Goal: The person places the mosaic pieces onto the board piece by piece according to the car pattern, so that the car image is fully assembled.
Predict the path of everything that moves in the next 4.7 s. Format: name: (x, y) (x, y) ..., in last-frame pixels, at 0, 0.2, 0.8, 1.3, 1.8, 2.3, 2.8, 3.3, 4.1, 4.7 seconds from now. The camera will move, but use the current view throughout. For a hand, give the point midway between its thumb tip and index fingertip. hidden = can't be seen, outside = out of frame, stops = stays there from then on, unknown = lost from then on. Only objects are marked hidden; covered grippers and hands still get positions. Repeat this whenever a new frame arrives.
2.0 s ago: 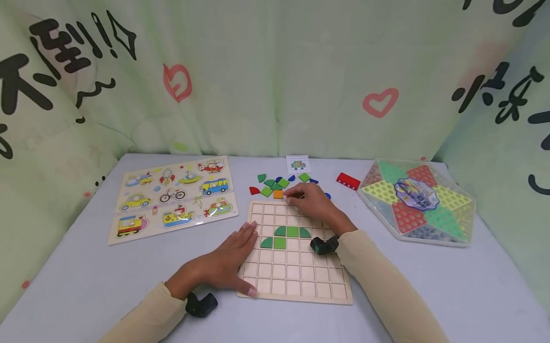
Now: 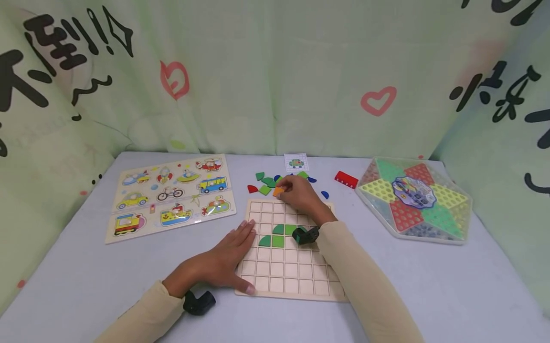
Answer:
orange square mosaic piece: (278, 191) (280, 189) (281, 190) (283, 200) (281, 220) (286, 235) (290, 242) stops
right hand: (285, 191) (287, 189) (288, 189) (289, 198) (286, 217) (290, 233) (295, 236) (295, 237) (294, 227) (303, 197)

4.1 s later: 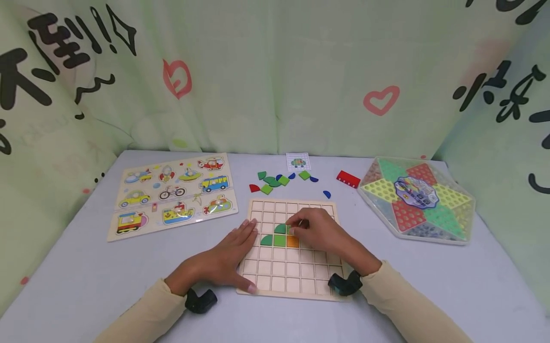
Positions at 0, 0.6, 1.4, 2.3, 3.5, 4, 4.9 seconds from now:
red quarter-circle mosaic piece: (254, 188) (254, 188) (254, 188) (253, 188) (255, 187) (263, 178) (284, 194)
right hand: (296, 226) (305, 196) (271, 185) (262, 182) (261, 188) (269, 178) (290, 193)

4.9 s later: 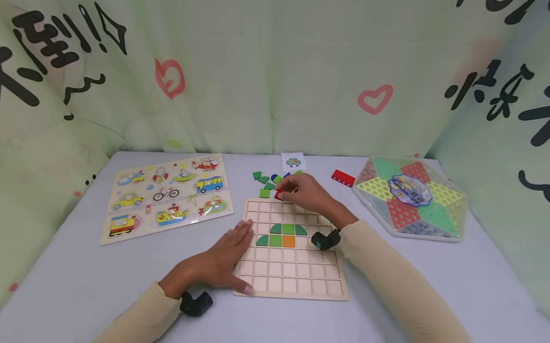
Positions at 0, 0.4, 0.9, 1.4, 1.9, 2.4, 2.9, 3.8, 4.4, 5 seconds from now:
red quarter-circle mosaic piece: (279, 194) (290, 208) (297, 224) (302, 236) (301, 242) stops
right hand: (286, 193) (296, 205) (302, 219) (308, 233) (306, 237) (305, 238) (306, 236) (300, 202) (283, 190) (277, 183)

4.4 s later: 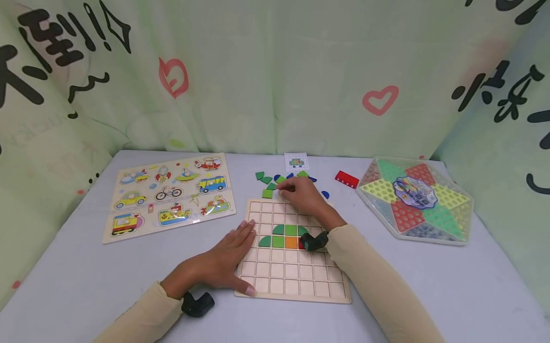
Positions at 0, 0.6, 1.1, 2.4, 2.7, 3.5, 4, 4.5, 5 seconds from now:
dark green quarter-circle mosaic piece: (272, 187) (272, 187) (271, 186) (274, 188) (277, 188) (292, 191) (302, 192) (308, 197) (311, 215)
right hand: (285, 191) (280, 183) (277, 182) (282, 188) (285, 185) (301, 186) (305, 191) (312, 197) (315, 212)

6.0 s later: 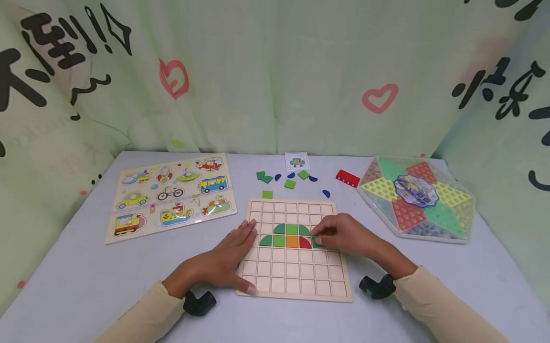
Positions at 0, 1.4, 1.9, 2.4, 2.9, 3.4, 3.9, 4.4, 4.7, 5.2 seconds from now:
dark green quarter-circle mosaic piece: (267, 179) (267, 179) (267, 179) (267, 179) (267, 179) (267, 179) (269, 180) (269, 179) (273, 173) (284, 175)
right hand: (320, 237) (315, 213) (296, 202) (286, 185) (276, 175) (273, 178) (274, 180) (275, 179) (279, 173) (285, 176)

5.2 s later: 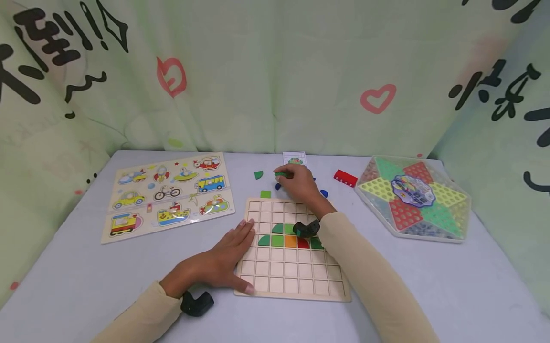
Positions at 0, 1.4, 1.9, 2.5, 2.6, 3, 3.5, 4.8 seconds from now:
dark green quarter-circle mosaic piece: (282, 174) (279, 215) (270, 230) (262, 252) stops
right hand: (283, 175) (283, 214) (275, 230) (268, 247) (268, 247) (267, 249) (268, 245) (298, 189)

